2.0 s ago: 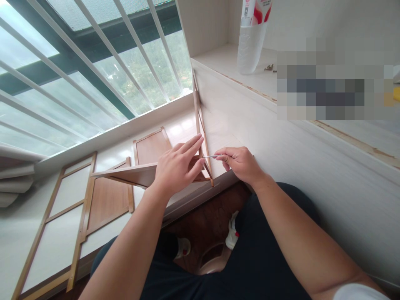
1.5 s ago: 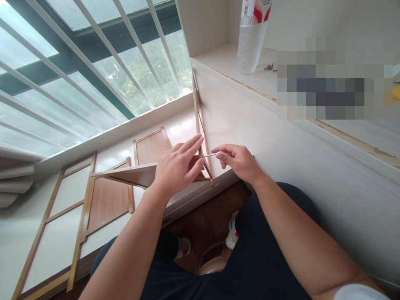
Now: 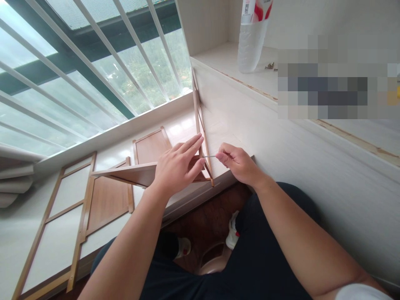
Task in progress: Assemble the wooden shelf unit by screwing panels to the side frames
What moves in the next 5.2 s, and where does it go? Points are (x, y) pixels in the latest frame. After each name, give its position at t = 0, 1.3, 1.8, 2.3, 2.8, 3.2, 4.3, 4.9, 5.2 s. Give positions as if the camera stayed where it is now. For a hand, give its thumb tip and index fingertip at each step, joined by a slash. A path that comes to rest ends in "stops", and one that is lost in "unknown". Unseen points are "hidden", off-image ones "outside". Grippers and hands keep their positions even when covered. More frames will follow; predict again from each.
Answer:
small metal hex key: (212, 156) (212, 155) (210, 156) (212, 156) (212, 156) (212, 155) (212, 156) (218, 176) hidden
right hand: (215, 154)/(224, 163) (218, 146)/(222, 160) (215, 156)/(216, 158) (218, 156)/(220, 161) (220, 151)/(225, 167) (218, 149)/(224, 164) (218, 150)/(226, 160) (220, 146)/(229, 158) (221, 145)/(231, 156)

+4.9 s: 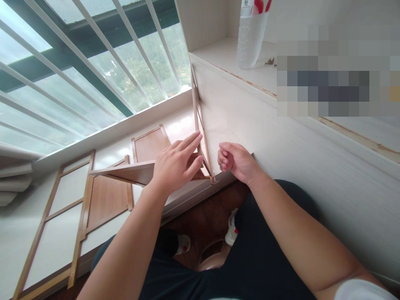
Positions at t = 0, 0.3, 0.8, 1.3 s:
left hand: (203, 156)/(203, 135) (202, 157)/(204, 135) (185, 167)/(192, 147) (162, 246)/(171, 239)
right hand: (219, 144)/(228, 156) (220, 142)/(230, 154) (216, 178)/(211, 170) (211, 179)/(209, 177)

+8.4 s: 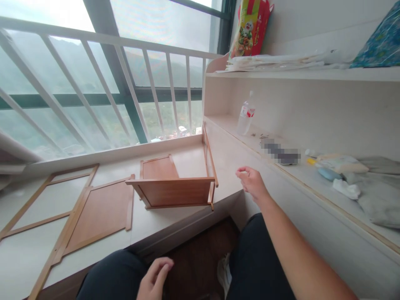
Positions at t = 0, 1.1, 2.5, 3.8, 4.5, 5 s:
wooden side frame: (209, 156) (212, 164) (209, 169) stops
wooden shelf panel: (175, 192) (175, 192) (167, 200) (165, 201) (163, 200) (162, 201)
left hand: (180, 259)/(180, 263) (208, 209)/(208, 212) (206, 216)/(204, 220) (206, 216)/(204, 220) (204, 217)/(202, 221) (202, 218)/(201, 222)
right hand: (235, 173)/(238, 174) (221, 204)/(224, 209) (213, 215)/(212, 217) (211, 219)/(210, 220) (207, 218)/(206, 218) (206, 222)/(205, 219)

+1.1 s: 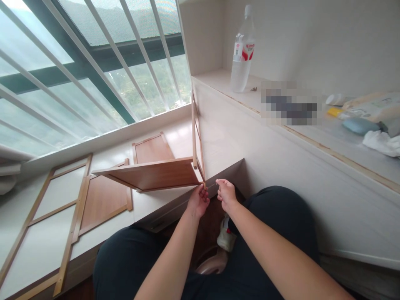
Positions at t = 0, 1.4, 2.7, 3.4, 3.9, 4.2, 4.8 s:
wooden shelf panel: (156, 175) (150, 184) (150, 185) (148, 184) stops
left hand: (204, 184)/(204, 187) (201, 192)/(200, 195) (201, 192)/(200, 195) (198, 193)/(198, 195) (197, 194)/(197, 197) (195, 195)/(196, 198) (215, 216)/(215, 211)
right hand: (215, 178)/(219, 182) (207, 191)/(208, 191) (205, 193)/(206, 194) (202, 193)/(202, 193) (201, 196)/(201, 194) (200, 198)/(200, 195) (215, 216)/(212, 198)

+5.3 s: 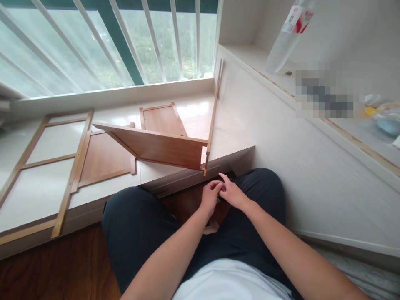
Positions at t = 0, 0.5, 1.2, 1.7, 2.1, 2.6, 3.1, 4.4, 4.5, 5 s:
left hand: (224, 184)/(223, 185) (215, 173)/(214, 174) (214, 171)/(212, 174) (216, 172)/(214, 175) (214, 171)/(211, 172) stops
right hand: (220, 191)/(219, 175) (218, 179)/(218, 178) (219, 173)/(217, 176) (221, 168)/(220, 176) (218, 172)/(219, 175) (219, 169)/(219, 177) stops

